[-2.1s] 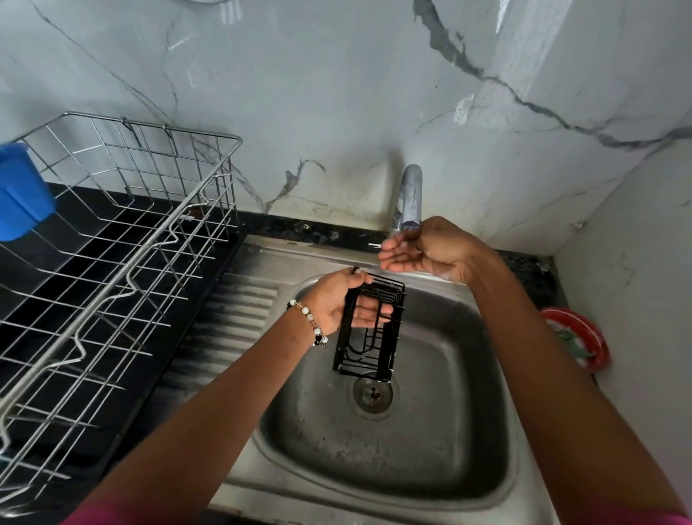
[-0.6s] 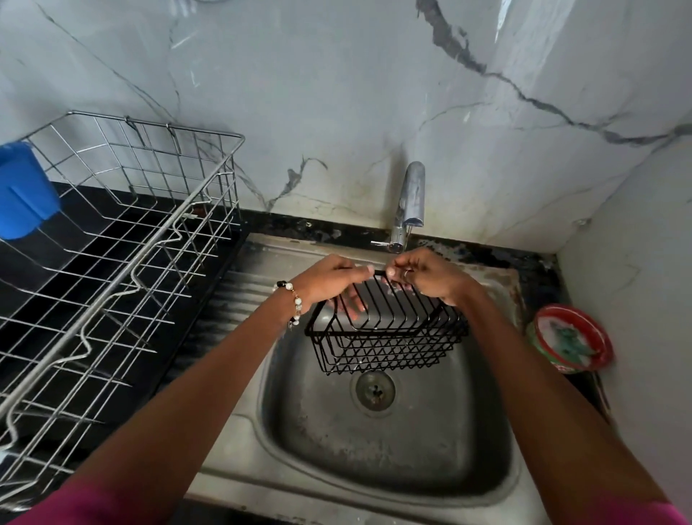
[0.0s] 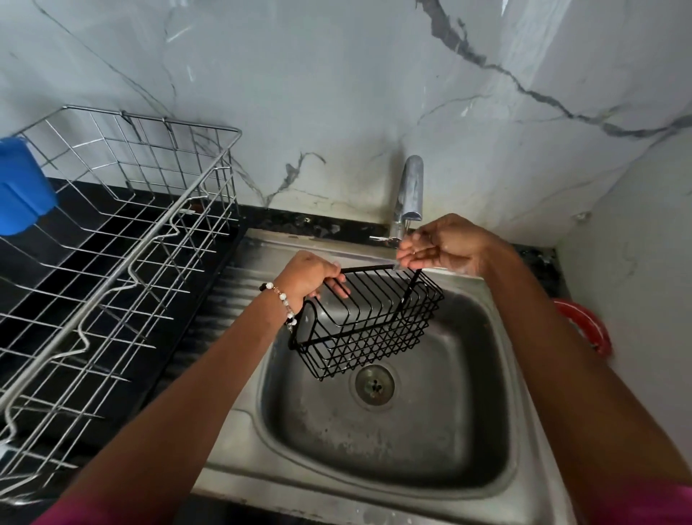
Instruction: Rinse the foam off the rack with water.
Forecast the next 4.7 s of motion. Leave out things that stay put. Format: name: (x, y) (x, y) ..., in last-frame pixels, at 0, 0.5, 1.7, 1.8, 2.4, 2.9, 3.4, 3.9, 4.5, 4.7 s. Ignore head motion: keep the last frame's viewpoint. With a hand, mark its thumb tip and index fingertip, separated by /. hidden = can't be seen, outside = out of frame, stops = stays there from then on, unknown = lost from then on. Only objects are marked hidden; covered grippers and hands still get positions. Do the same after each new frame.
black wire rack: (368, 320) (355, 317) (352, 321) (358, 325) (382, 324) (410, 314) (407, 324) (398, 317) (400, 311) (399, 303)
left hand: (340, 267)/(343, 283) (326, 266)/(332, 279) (307, 269)/(314, 278) (310, 274)/(316, 282) (323, 276)/(332, 285) (353, 255)/(355, 265) (376, 303)/(359, 291) (371, 285)/(350, 288) (372, 281)/(354, 287) (368, 275)/(350, 280)
right hand: (412, 246)/(400, 249) (407, 245)/(395, 251) (379, 234)/(371, 244) (376, 236)/(369, 247) (398, 302)/(390, 263) (421, 281)/(427, 271) (433, 300)/(437, 293) (412, 236)/(400, 241) (408, 252)/(389, 253) (410, 252)/(389, 250)

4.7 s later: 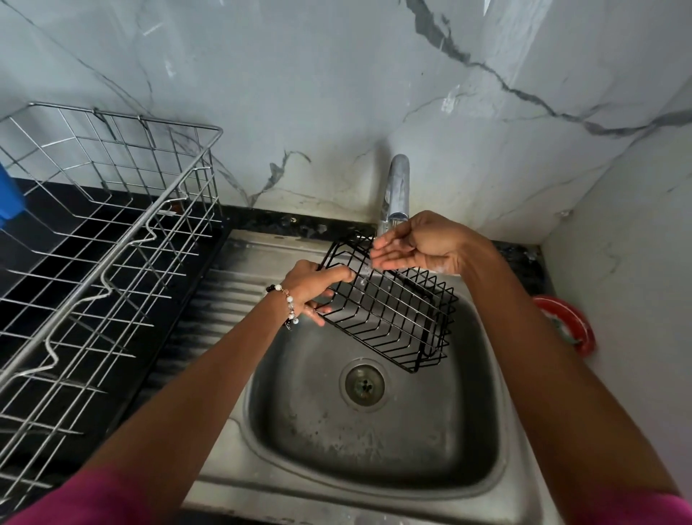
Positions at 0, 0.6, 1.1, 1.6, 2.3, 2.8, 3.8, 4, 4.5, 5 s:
black wire rack: (387, 304) (393, 303) (393, 305) (388, 318) (379, 310) (356, 308) (389, 317) (382, 310) (383, 299) (394, 289)
left hand: (356, 276)/(337, 282) (356, 279)/(341, 286) (349, 281)/(343, 287) (347, 285)/(327, 306) (332, 284)/(337, 306) (323, 305)/(326, 305) (355, 312)/(360, 309) (354, 307)/(356, 303) (342, 285)/(353, 283) (348, 274)/(364, 273)
right hand: (397, 252)/(377, 251) (398, 260)/(377, 258) (409, 266)/(408, 249) (366, 379)/(361, 289) (407, 290)/(407, 272) (397, 297)/(396, 295) (426, 277)/(412, 265) (419, 274)/(404, 263) (380, 255)/(369, 258) (381, 250)/(365, 252)

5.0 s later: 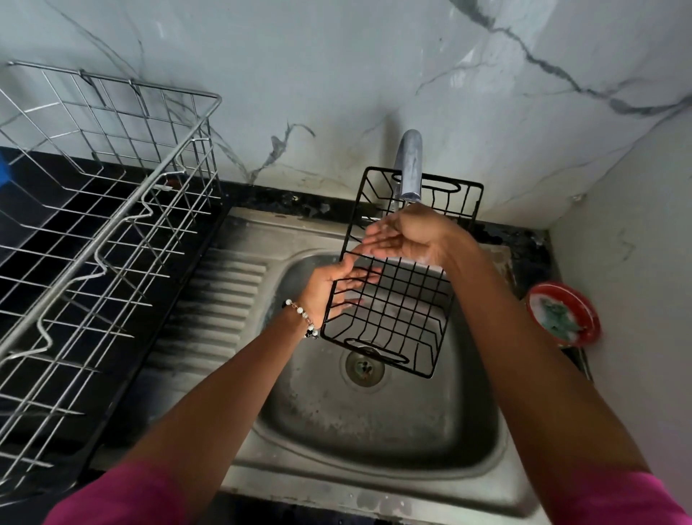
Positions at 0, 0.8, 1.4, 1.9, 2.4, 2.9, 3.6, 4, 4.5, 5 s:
black wire rack: (400, 273) (396, 267) (397, 247) (395, 248) (364, 257) (346, 262) (331, 268) (349, 275) (373, 270) (385, 262)
left hand: (353, 256)/(370, 255) (356, 248)/(368, 255) (359, 245)/(366, 241) (359, 243)/(369, 254) (353, 237)/(331, 220) (345, 238)/(317, 205) (319, 236)/(292, 237) (331, 252)/(313, 245) (351, 275)/(332, 239) (339, 303)/(338, 235)
right hand: (388, 232)/(372, 234) (393, 243)/(378, 249) (396, 252)/(382, 258) (402, 261)/(387, 265) (391, 226)/(373, 223) (389, 237)/(374, 240) (367, 184)/(373, 200) (380, 184)/(393, 203) (389, 258)/(381, 270) (391, 245)/(374, 247)

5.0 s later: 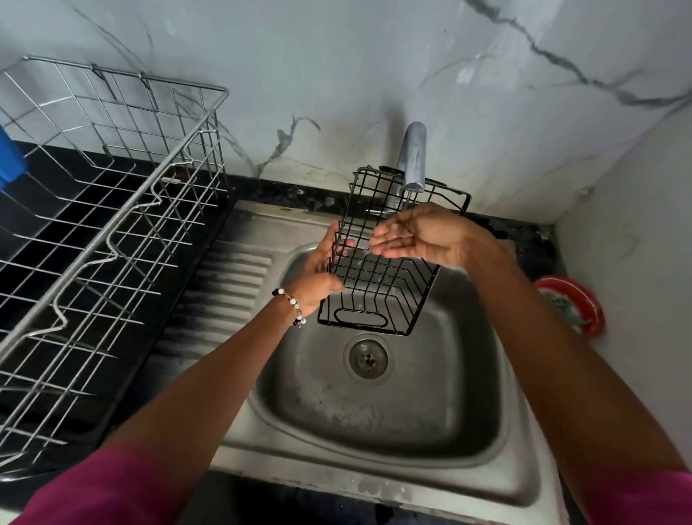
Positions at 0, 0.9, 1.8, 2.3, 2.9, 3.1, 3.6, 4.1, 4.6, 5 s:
black wire rack: (389, 253) (379, 245) (352, 224) (351, 223) (344, 206) (344, 204) (369, 248) (377, 293) (366, 314) (361, 341)
left hand: (343, 294)/(342, 227) (334, 288)/(325, 225) (353, 276)/(318, 229) (343, 273)/(320, 232) (346, 269)/(336, 228) (346, 263)/(332, 225) (361, 282)/(357, 271) (343, 283)/(348, 289) (339, 298)/(339, 300) (341, 306)/(326, 323)
right hand: (395, 237)/(378, 239) (384, 246)/(366, 251) (387, 249)/(378, 256) (395, 245)/(381, 251) (388, 245)/(381, 247) (384, 236)/(373, 222) (386, 246)/(375, 239) (397, 266)/(386, 263) (416, 283)/(424, 262) (402, 279)/(403, 283)

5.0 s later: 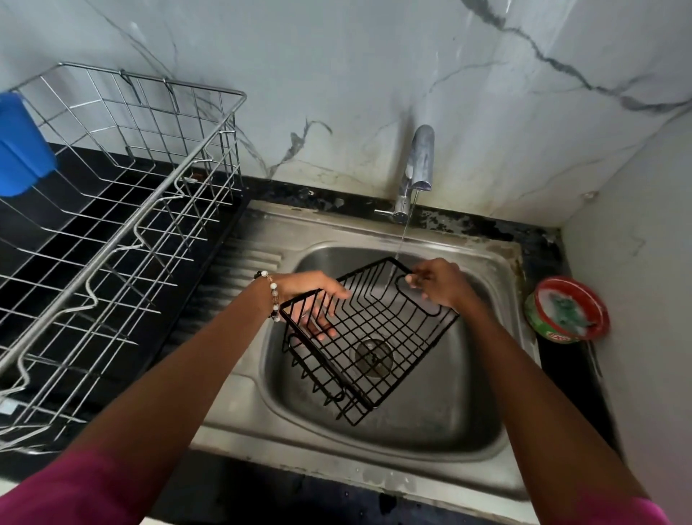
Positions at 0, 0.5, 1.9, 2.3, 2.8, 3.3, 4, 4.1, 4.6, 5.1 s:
black wire rack: (368, 337) (379, 318) (388, 312) (377, 315) (376, 295) (392, 287) (391, 278) (391, 276) (388, 260) (384, 252)
left hand: (349, 301)/(334, 318) (301, 254)/(325, 296) (351, 232)/(350, 257) (357, 234)/(347, 260) (343, 235)/(343, 226) (335, 242)/(346, 230) (325, 241)/(335, 226) (324, 240)/(333, 224) (323, 232)/(328, 208) (326, 219)/(335, 198)
right hand: (408, 278)/(409, 281) (432, 270)/(440, 272) (390, 230)/(378, 234) (398, 228)/(384, 232) (388, 231)/(374, 236) (396, 233)/(381, 237) (404, 226)/(392, 234) (390, 231)/(375, 237) (412, 241)/(400, 247) (414, 247)/(399, 251)

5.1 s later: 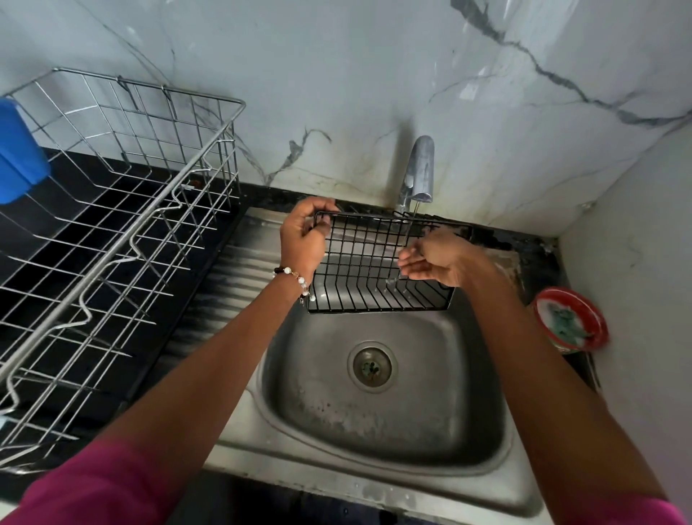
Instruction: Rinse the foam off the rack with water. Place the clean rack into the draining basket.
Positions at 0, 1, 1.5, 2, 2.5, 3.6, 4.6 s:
black wire rack: (384, 263) (403, 275) (431, 270) (444, 273) (450, 283) (348, 312) (372, 305)
chrome tap lever: (383, 221) (383, 221) (383, 221) (383, 221) (383, 221) (371, 208) (394, 221)
left hand: (325, 229)/(335, 208) (337, 231)/(342, 214) (349, 269)/(362, 264) (356, 264)/(376, 264) (362, 262)/(380, 265) (295, 259)/(292, 278) (315, 256)/(306, 272)
right hand: (413, 257)/(399, 261) (398, 249)/(377, 248) (403, 246)/(388, 251) (419, 237)/(405, 238) (393, 248)/(374, 243) (377, 210)/(370, 209) (415, 225)/(410, 216)

